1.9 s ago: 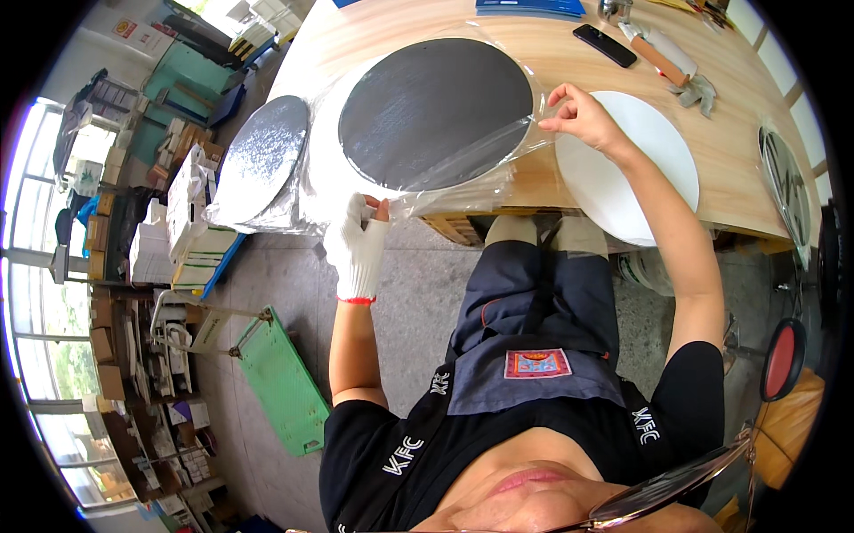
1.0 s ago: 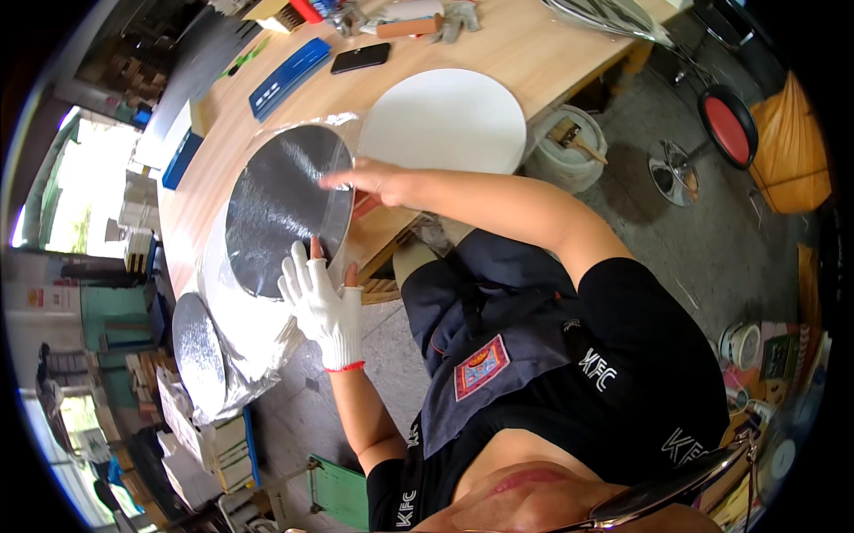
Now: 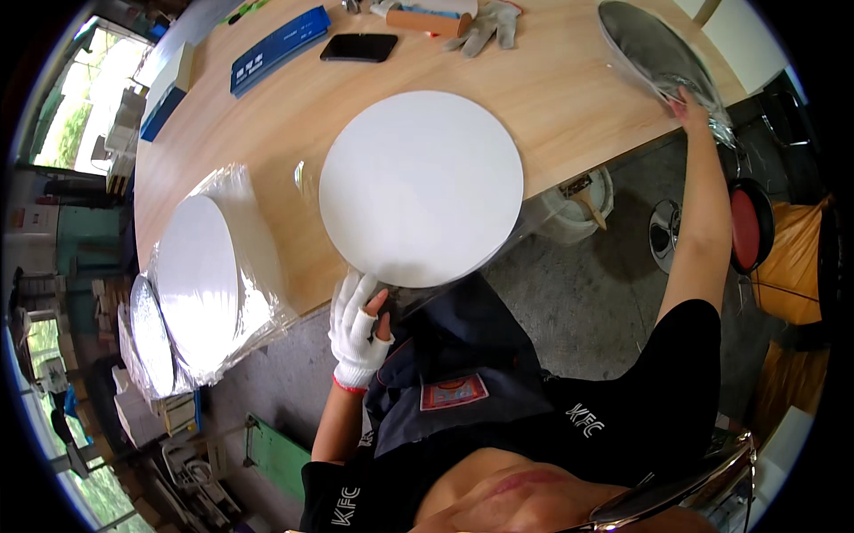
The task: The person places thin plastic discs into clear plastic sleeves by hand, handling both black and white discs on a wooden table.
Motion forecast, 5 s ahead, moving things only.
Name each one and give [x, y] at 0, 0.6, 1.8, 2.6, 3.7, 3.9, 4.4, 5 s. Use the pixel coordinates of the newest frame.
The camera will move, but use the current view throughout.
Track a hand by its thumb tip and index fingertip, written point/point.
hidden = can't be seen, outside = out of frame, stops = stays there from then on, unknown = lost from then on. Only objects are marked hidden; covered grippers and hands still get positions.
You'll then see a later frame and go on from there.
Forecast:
black discs in clear plastic sleeve: [654, 56] [685, 105] [685, 105] [685, 105] [685, 105] [685, 105] hidden hidden
stack of loose white discs: [420, 188] [416, 184] [427, 166] [409, 169] [415, 166] [408, 166] stops
left hand: [382, 314]/[382, 291] [401, 263]/[407, 241] [352, 167]/[337, 146] [401, 172]/[402, 151] [422, 220]/[439, 204] [422, 218]/[440, 200] [425, 237]/[437, 199] [424, 254]/[436, 197]
right hand: [675, 80]/[675, 84] [530, 214]/[524, 175] [483, 244]/[478, 249] [489, 212]/[487, 219] [489, 207]/[509, 210] [468, 196]/[490, 198] [493, 179]/[482, 189] [494, 178]/[482, 188]

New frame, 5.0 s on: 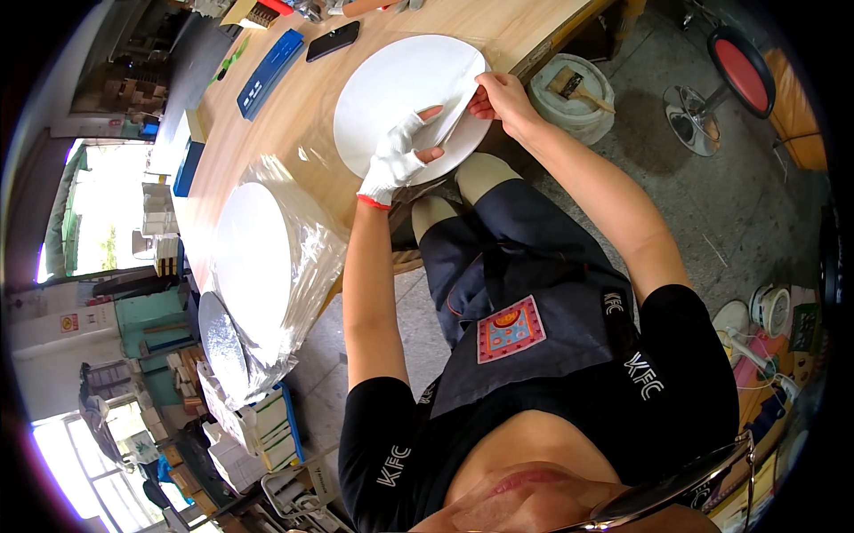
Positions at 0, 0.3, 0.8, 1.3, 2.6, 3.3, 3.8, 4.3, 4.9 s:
left hand: [441, 153]/[435, 110] [411, 134]/[414, 103] [443, 152]/[428, 119] [441, 152]/[429, 119] [422, 138]/[432, 123] [425, 139]/[429, 127] [443, 150]/[427, 129] [439, 148]/[426, 127] [437, 145]/[431, 129]
right hand: [474, 76]/[470, 89] [460, 75]/[467, 91] [471, 74]/[468, 88] [471, 75]/[469, 90] [462, 87]/[476, 90] [455, 84]/[464, 96] stops

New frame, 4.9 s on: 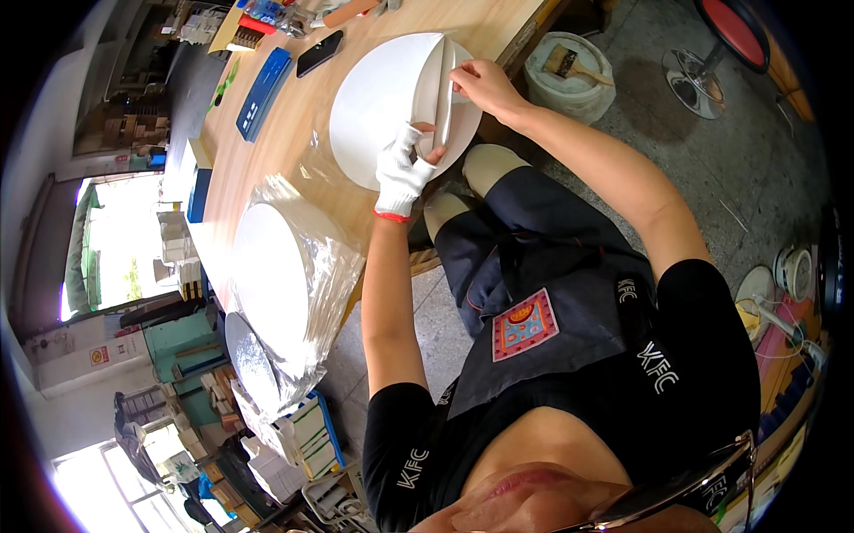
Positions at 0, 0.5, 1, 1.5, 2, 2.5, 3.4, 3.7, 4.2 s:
stack of loose white discs: [402, 111] [403, 109] [401, 109] [402, 109] [400, 110] [393, 111] [472, 127] outside outside
white discs in clear plastic sleeve: hidden hidden hidden hidden hidden hidden [367, 112] [397, 125] [398, 124]
left hand: [436, 144]/[428, 128] [439, 145]/[428, 127] [424, 140]/[426, 123] [441, 145]/[428, 127] [444, 148]/[428, 126] [442, 144]/[438, 114] [435, 159]/[439, 146] [426, 171]/[441, 163] [441, 181]/[450, 171]
right hand: [448, 74]/[452, 89] [451, 73]/[454, 88] [446, 73]/[456, 88] [451, 74]/[457, 90] [454, 74]/[459, 89] [445, 65]/[458, 95] [557, 94]/[543, 93] [616, 16]/[608, 13] [521, 82]/[527, 84]

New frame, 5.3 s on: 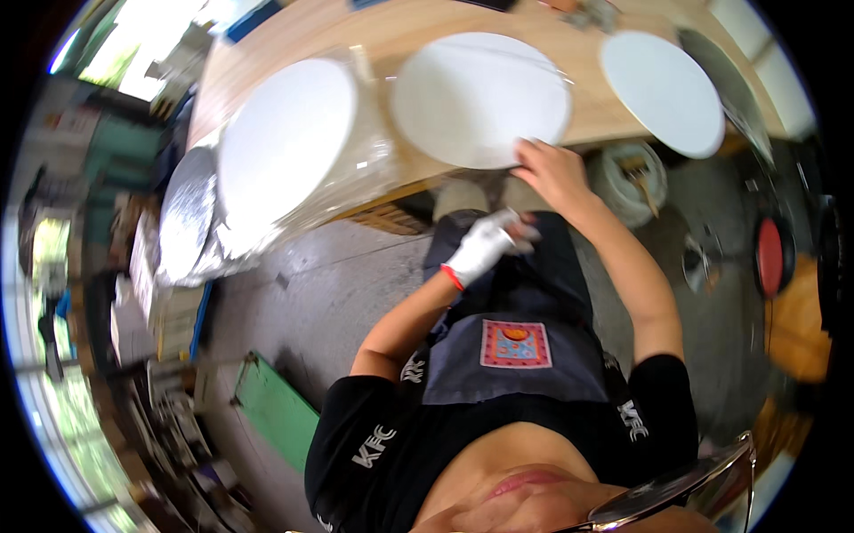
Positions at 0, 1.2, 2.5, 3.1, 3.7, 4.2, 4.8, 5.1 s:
black discs in clear plastic sleeve: [188, 213] [181, 218] [309, 146] [310, 146] [309, 145] [308, 146] [311, 148] [314, 149]
left hand: [517, 229]/[526, 225] [221, 253]/[213, 237] [309, 146]/[304, 113] [334, 121]/[327, 93] [331, 121]/[327, 92] [331, 121]/[325, 91] [337, 125]/[332, 92] [340, 124]/[334, 90]
right hand: [516, 172]/[524, 161] [459, 247]/[458, 239] [410, 48]/[409, 35] [406, 38]/[412, 42] [405, 61]/[411, 54] [399, 42]/[408, 38] [417, 55]/[420, 50] [421, 52]/[419, 32]

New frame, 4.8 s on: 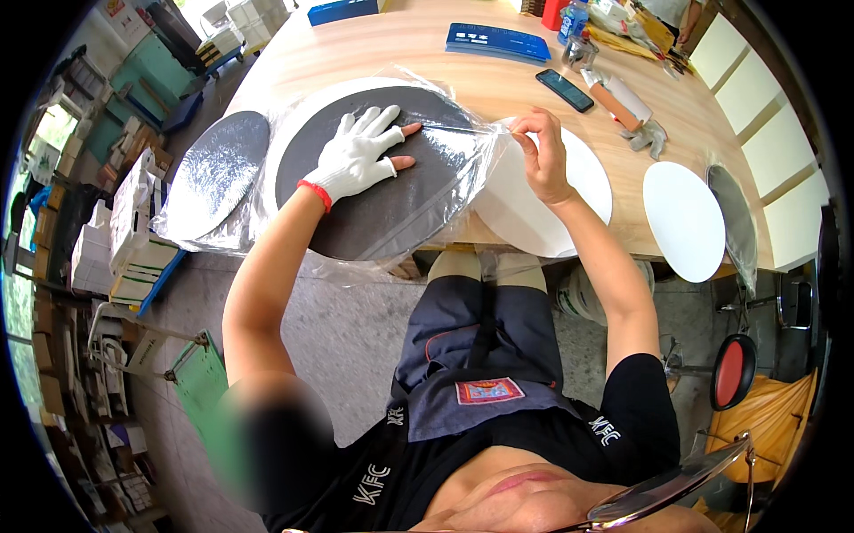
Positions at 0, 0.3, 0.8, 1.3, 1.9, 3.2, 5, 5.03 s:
left hand: [408, 161]/[413, 126] [411, 162]/[416, 126] [410, 161]/[414, 125] [406, 162]/[411, 126] [412, 160]/[417, 121] [413, 162]/[418, 124] [299, 131]/[289, 131] [299, 130]/[289, 131]
right hand: [512, 132]/[518, 129] [526, 136]/[529, 117] [496, 163]/[499, 160] [491, 188]/[504, 132] [475, 228]/[465, 200] [400, 315]/[389, 318] [467, 189]/[462, 199] [469, 188]/[465, 198]

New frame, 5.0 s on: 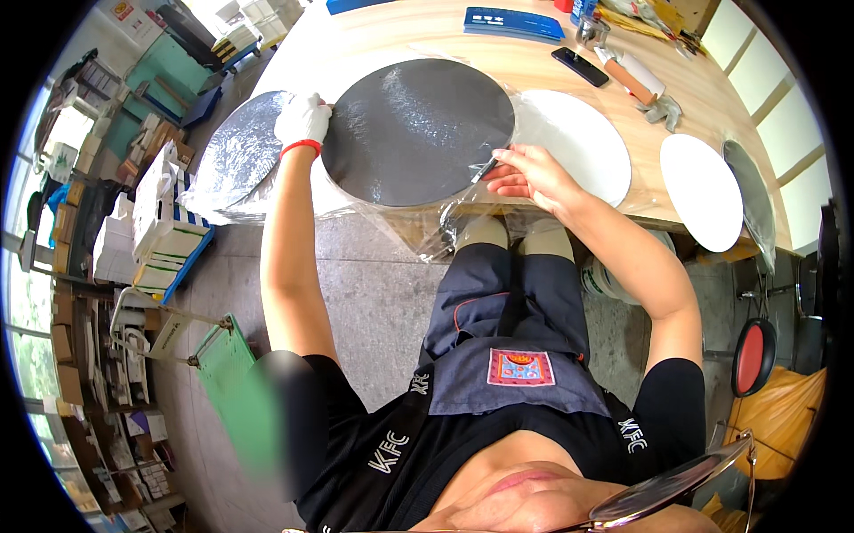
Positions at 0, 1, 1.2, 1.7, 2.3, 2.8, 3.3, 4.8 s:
left hand: [328, 105]/[318, 107] [449, 136]/[454, 119] [447, 138]/[453, 121] [445, 137]/[462, 113] [467, 171]/[472, 118] [463, 168]/[470, 116] [446, 149]/[455, 134] [458, 171]/[452, 142]
right hand: [494, 150]/[491, 161] [503, 117]/[512, 137] [495, 120]/[515, 138] [475, 96]/[489, 110] [491, 96]/[494, 118] [492, 96]/[495, 120] [486, 99]/[490, 118] [489, 104]/[492, 123]

